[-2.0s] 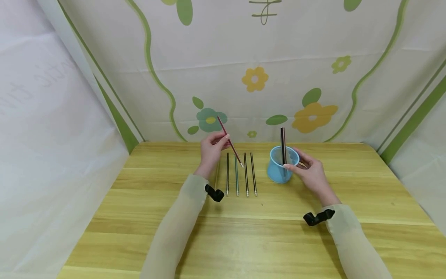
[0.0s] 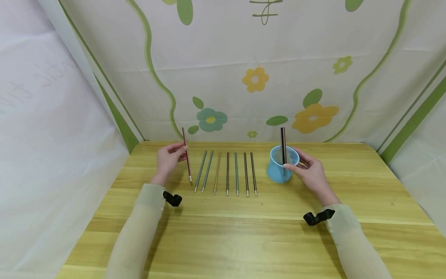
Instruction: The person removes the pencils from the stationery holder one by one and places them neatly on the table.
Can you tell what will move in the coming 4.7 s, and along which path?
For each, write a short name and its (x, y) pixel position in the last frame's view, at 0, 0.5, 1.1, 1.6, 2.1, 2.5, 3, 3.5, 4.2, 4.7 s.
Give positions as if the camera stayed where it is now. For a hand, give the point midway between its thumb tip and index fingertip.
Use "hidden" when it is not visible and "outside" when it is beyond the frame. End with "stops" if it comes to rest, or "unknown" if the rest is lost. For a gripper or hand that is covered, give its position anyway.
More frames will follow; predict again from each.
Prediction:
red pencil: (187, 155) (190, 157) (193, 164) (193, 166) stops
left hand: (185, 146) (189, 151) (193, 157) (194, 160) (195, 162) (195, 162) (193, 160) (190, 153) (197, 150) (207, 148)

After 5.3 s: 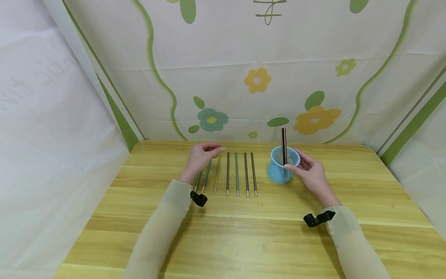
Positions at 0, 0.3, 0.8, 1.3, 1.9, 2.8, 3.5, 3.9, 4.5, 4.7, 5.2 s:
left hand: (222, 147) (232, 147) (248, 153) (264, 154) (272, 148) (284, 141) (286, 146) stops

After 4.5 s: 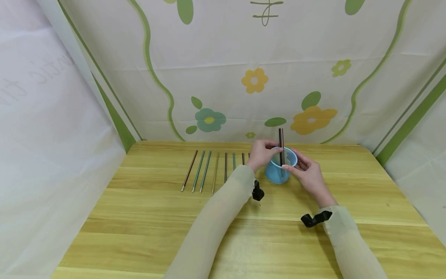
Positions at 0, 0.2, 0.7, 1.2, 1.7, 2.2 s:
black pencil: (281, 152) (281, 151) (280, 150) (279, 147) (276, 143) (270, 137)
left hand: (283, 147) (283, 147) (282, 146) (282, 140) (277, 135) (271, 129)

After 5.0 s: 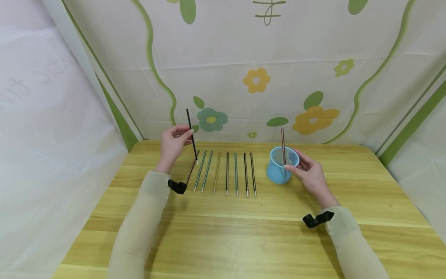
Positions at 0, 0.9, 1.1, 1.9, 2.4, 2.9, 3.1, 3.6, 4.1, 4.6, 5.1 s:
black pencil: (192, 136) (177, 154) (178, 157) (181, 166) stops
left hand: (190, 129) (176, 144) (178, 148) (183, 157) (184, 159) (185, 161) (185, 161) (186, 161) (186, 159) (187, 152) (198, 147)

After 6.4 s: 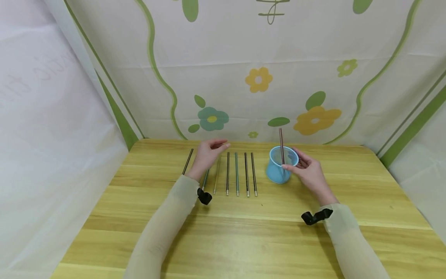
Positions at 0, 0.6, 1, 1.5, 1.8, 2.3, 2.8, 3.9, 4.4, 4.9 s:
red striped pencil: (282, 151) (282, 151) (282, 151) (282, 151) (282, 151) (282, 151) (282, 151) (283, 151) (281, 146) (279, 140)
left hand: (228, 143) (238, 138) (256, 142) (265, 148) (267, 149) (274, 146) (284, 144) (285, 146) (283, 140) (280, 132)

